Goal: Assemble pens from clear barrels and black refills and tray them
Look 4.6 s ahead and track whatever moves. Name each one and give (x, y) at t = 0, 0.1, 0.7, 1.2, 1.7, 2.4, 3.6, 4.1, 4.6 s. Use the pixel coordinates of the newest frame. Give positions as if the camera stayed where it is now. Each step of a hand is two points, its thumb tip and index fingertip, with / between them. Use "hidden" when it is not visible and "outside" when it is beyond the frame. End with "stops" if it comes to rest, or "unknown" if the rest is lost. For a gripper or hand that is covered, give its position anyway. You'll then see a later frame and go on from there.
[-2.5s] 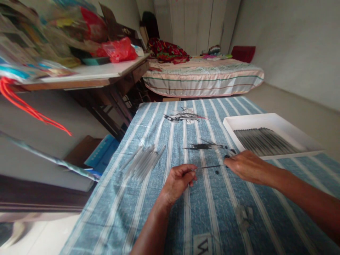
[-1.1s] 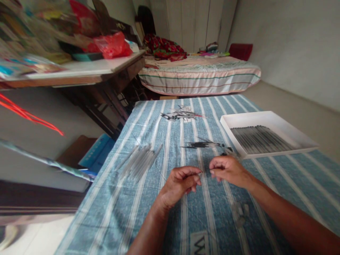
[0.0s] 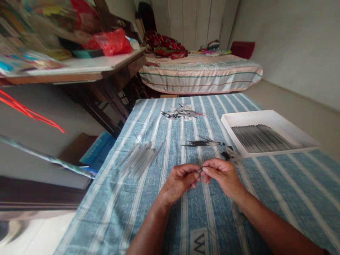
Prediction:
clear pen barrel: (197, 172) (197, 172) (198, 174) (199, 175) (198, 175) (200, 176) (198, 165) (191, 165) (188, 165)
small black pen tip: (202, 169) (201, 169) (201, 172) hidden hidden hidden (204, 159) (187, 150) (175, 149)
left hand: (201, 174)/(204, 173) (201, 174)/(204, 174) (202, 177)/(205, 180) (202, 181)/(204, 183) (202, 181)/(204, 180) (204, 182)/(204, 181) (202, 170)/(198, 173) (197, 165)/(194, 162) (189, 161)/(186, 157)
right hand: (204, 169)/(203, 168) (203, 170)/(202, 169) (202, 173)/(201, 174) (202, 174)/(208, 182) (201, 173)/(208, 181) (202, 173)/(208, 182) (225, 158)/(230, 164) (234, 166)/(233, 166) (228, 176)/(228, 179)

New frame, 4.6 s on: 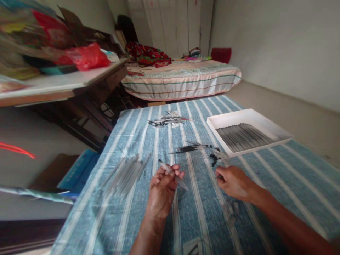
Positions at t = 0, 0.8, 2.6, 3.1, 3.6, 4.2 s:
clear pen barrel: (174, 176) (176, 177) (252, 130) hidden hidden hidden
right hand: (218, 180)/(218, 183) (190, 190)/(191, 195) (256, 130)/(258, 134) (251, 139)/(251, 142) unknown

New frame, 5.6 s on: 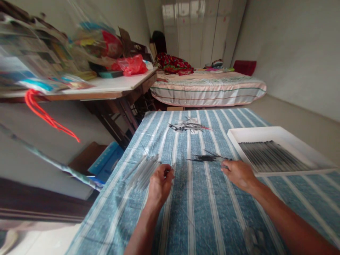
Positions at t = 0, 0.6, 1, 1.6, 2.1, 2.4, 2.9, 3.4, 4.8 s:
clear pen barrel: (170, 171) (179, 176) (182, 175) (185, 180) (190, 183) (195, 181) (194, 180) (197, 185) (199, 191)
black pen refill: hidden (198, 167) (201, 172) (203, 174) (202, 174) (201, 177) hidden hidden hidden
small black pen tip: hidden hidden hidden hidden hidden hidden hidden (214, 182) (203, 189)
left hand: (172, 171)/(172, 172) (182, 177)/(184, 175) (185, 179)/(187, 174) (189, 184)/(192, 182) (192, 187)/(195, 185) (195, 187)/(196, 185) (194, 185)/(196, 179) (200, 190)/(201, 185) (204, 196)/(205, 196)
right hand: (222, 169)/(223, 171) (211, 168)/(209, 170) (215, 172)/(215, 174) (217, 171)/(216, 173) (216, 166)/(213, 166) (212, 173)/(210, 174) (233, 179)/(236, 182) (217, 184)/(215, 182) (205, 189)/(203, 190)

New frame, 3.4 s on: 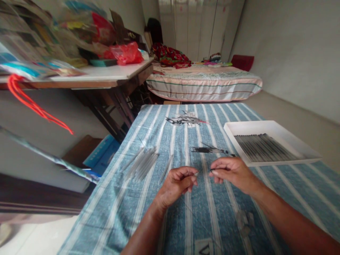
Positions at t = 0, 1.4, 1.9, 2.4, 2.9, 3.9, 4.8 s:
clear pen barrel: (194, 174) (196, 179) (197, 179) (198, 180) (198, 181) (201, 181) (193, 176)
small black pen tip: (210, 171) (200, 177) hidden hidden hidden hidden (193, 155)
left hand: (197, 178)/(198, 174) (201, 183)/(202, 183) (203, 184)/(201, 183) (202, 185)/(201, 184) (203, 188)/(202, 187) (204, 187)/(202, 188) (196, 171)/(192, 172)
right hand: (213, 172)/(211, 171) (201, 177)/(200, 179) (199, 177)/(206, 186) (199, 178)/(206, 187) (199, 177)/(207, 188) (204, 176)/(212, 185) (253, 211)/(254, 212)

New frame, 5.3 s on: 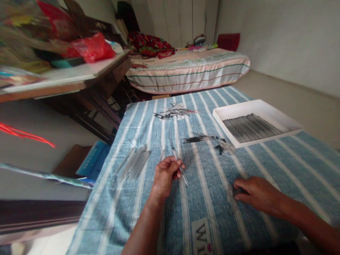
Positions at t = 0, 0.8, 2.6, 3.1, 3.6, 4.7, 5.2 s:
clear pen barrel: (181, 168) (182, 167) (210, 135) (261, 122) (262, 122) hidden hidden
small black pen tip: (173, 149) (167, 153) hidden hidden hidden hidden hidden
left hand: (182, 161)/(178, 162) (183, 162)/(181, 163) (177, 156)/(174, 155) unknown
right hand: (238, 195)/(239, 195) (211, 186)/(213, 187) (219, 143)/(220, 148) (268, 122)/(266, 123) (268, 122)/(268, 125) (220, 176)/(222, 181) (201, 144)/(202, 147)

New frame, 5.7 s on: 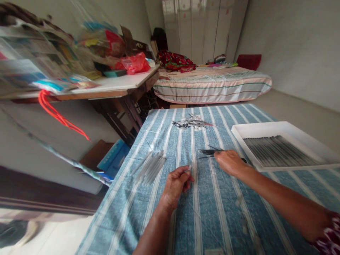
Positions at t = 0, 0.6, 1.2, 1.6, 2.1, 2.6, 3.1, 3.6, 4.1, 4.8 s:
clear pen barrel: (187, 171) (195, 173) (199, 178) (202, 174) (200, 179) (204, 181) (209, 185) (210, 186) (211, 188) (211, 189)
black pen refill: (207, 157) (208, 167) (210, 172) hidden hidden hidden hidden hidden hidden hidden
small black pen tip: hidden hidden hidden hidden hidden hidden (219, 180) (216, 183) (215, 186) hidden
left hand: (191, 172)/(192, 168) (199, 178)/(200, 170) (203, 183)/(204, 177) (203, 179)/(206, 172) (203, 179)/(207, 170) (206, 183)/(210, 175) (211, 189)/(216, 179) (212, 190)/(217, 181) (212, 192)/(216, 191) (212, 192)/(215, 194)
right hand: (221, 158)/(219, 160) (224, 165)/(223, 167) (224, 166)/(223, 169) (228, 189)/(229, 193) (243, 176)/(242, 178) (235, 166)/(236, 169) (221, 181)/(219, 181) (218, 183)/(216, 185) (217, 186)/(216, 190) (216, 185)/(223, 196)

